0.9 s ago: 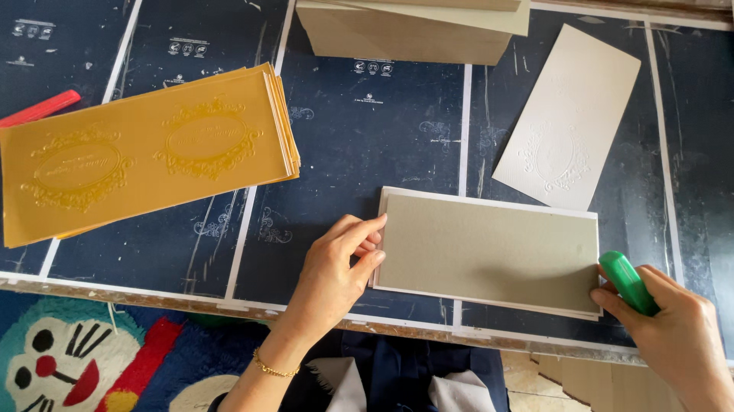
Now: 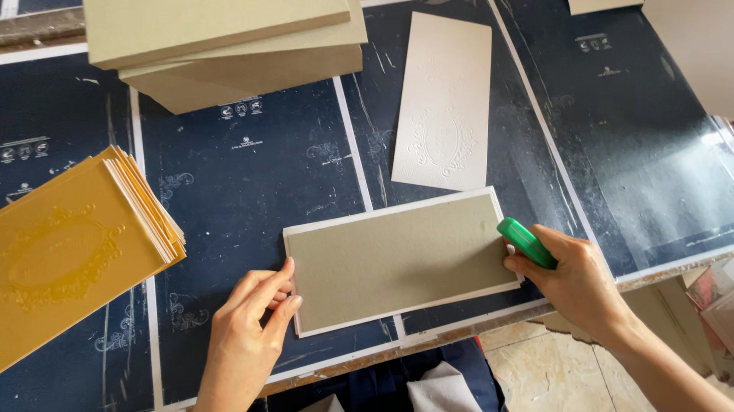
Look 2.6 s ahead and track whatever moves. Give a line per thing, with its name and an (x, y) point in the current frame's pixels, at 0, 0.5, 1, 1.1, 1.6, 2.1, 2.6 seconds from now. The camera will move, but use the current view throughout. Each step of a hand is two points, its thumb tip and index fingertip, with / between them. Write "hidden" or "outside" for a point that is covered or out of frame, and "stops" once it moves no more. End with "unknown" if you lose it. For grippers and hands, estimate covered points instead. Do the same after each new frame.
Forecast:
green utility knife: (526, 243) (524, 236) (330, 278) (308, 272) (290, 270) (482, 118) (423, 101)
white embossed card: (443, 101) (443, 101) (443, 101) (443, 101) (443, 101) (443, 101) (480, 85)
left hand: (294, 298)/(295, 262) (296, 298)/(295, 261) (297, 299)/(270, 234) (297, 299)/(278, 240) (296, 298)/(281, 241) (294, 298)/(273, 237) (296, 300)/(274, 241)
right hand: (509, 260)/(531, 267) (507, 254)/(514, 256) (386, 295)/(344, 261) (352, 290)/(328, 255) (316, 287)/(307, 253) (484, 140)/(489, 120) (450, 113)/(453, 102)

